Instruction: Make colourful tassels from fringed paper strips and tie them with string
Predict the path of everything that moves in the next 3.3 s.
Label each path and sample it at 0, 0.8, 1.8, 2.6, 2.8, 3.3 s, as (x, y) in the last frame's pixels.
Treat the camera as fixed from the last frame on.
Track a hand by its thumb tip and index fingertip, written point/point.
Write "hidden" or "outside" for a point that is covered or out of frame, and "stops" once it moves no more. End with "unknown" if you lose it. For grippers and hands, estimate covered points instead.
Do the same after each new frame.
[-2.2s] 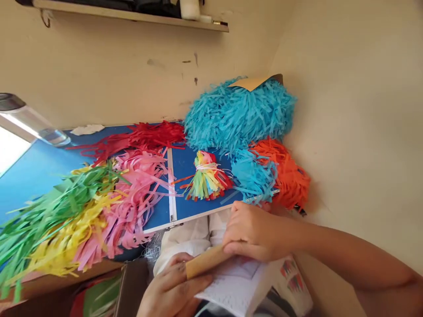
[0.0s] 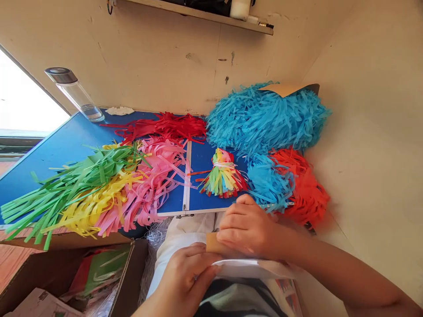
small folded brown card: (218, 244) (218, 235) (211, 213) (215, 209) stops
clear packet with printed white insert: (250, 268) (251, 258) (223, 232) (231, 226) (231, 224) (229, 223)
left hand: (219, 263)/(222, 275) (220, 252)/(216, 270) (201, 230)/(201, 243) (205, 232)/(205, 240) stops
right hand: (219, 239)/(220, 241) (218, 229)/(218, 229) (249, 233)/(253, 234) (215, 230)/(218, 234) stops

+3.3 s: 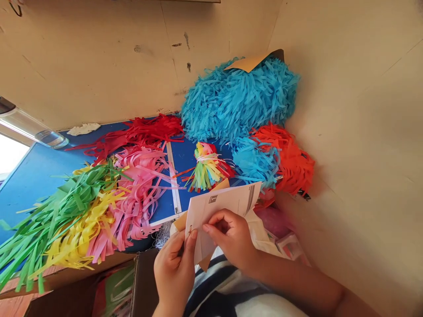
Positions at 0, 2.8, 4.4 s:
small folded brown card: (200, 205) (262, 144) (262, 144)
clear packet with printed white insert: (218, 217) (174, 176) (189, 164)
left hand: (195, 233)/(197, 239) (132, 197)/(118, 177) (193, 165)/(199, 153)
right hand: (204, 226)/(209, 228) (225, 173)/(220, 157) unknown

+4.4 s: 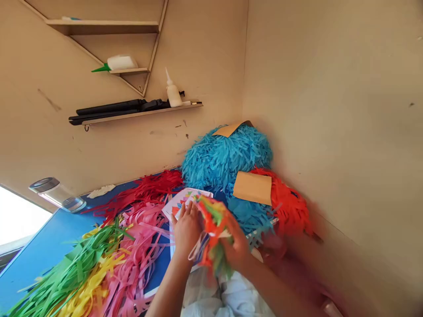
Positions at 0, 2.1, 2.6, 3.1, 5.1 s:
clear packet with printed white insert: (188, 216) (201, 242) (203, 244) (202, 239) (207, 268)
left hand: (192, 217)/(197, 204) (181, 212)/(180, 215) (183, 228)/(183, 224) (178, 235)/(178, 227) (192, 293)/(195, 276)

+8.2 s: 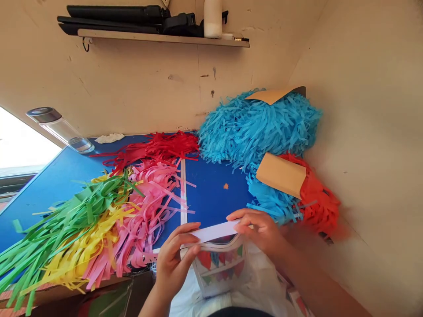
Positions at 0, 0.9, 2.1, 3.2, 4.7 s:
clear packet with printed white insert: (219, 260) (221, 268) (206, 273) (235, 262) (240, 254)
left hand: (195, 243)/(197, 243) (206, 245)/(206, 238) (195, 256)/(191, 240) (231, 248)/(224, 228) (242, 260)/(252, 236)
right hand: (238, 228)/(234, 232) (222, 241)/(217, 237) (195, 256)/(197, 253) (237, 248)/(241, 249) (234, 264)/(232, 249)

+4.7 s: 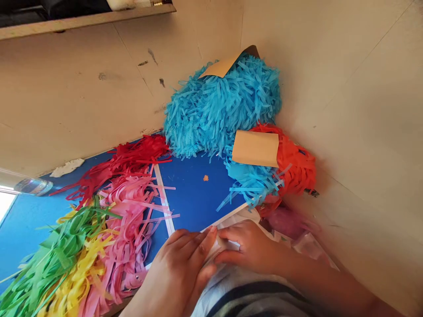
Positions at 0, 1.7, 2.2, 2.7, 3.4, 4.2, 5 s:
small folded brown card: (255, 148) (255, 148) (252, 148) (240, 231) (211, 245) (208, 246) (202, 240)
clear packet with printed white insert: (217, 250) hidden hidden hidden (218, 262) (214, 264) (209, 263)
right hand: (212, 263)/(215, 244) (268, 138)/(267, 132) (265, 130)/(265, 131) (250, 200)/(246, 200) (204, 241)/(205, 241) (202, 239)/(209, 242) (200, 239)/(197, 240)

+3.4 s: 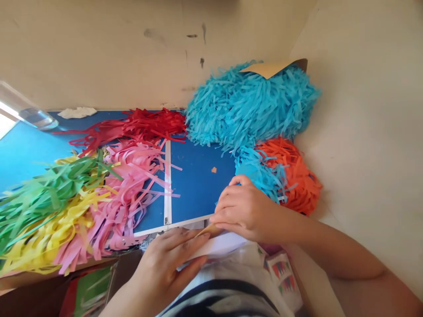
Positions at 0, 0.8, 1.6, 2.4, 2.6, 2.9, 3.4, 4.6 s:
small folded brown card: (213, 231) (208, 231) (204, 224) (213, 216) (215, 218) (267, 161) (279, 162) (279, 162)
clear packet with printed white insert: (221, 248) (216, 249) (213, 247) (210, 248) (216, 245) (213, 249) (216, 243) (204, 243)
left hand: (199, 254)/(208, 235) (199, 256)/(206, 232) (198, 254)/(204, 222) (197, 251)/(198, 215) (195, 253)/(204, 227) (198, 260)/(205, 238) (196, 244)/(212, 236) (181, 258)/(194, 247)
right hand: (214, 224)/(213, 225) (210, 223)/(215, 228) (211, 221)/(206, 222) (226, 211)/(219, 191) (231, 207)/(221, 176) (294, 153)/(312, 139) (219, 256)/(231, 198) (209, 258)/(213, 254)

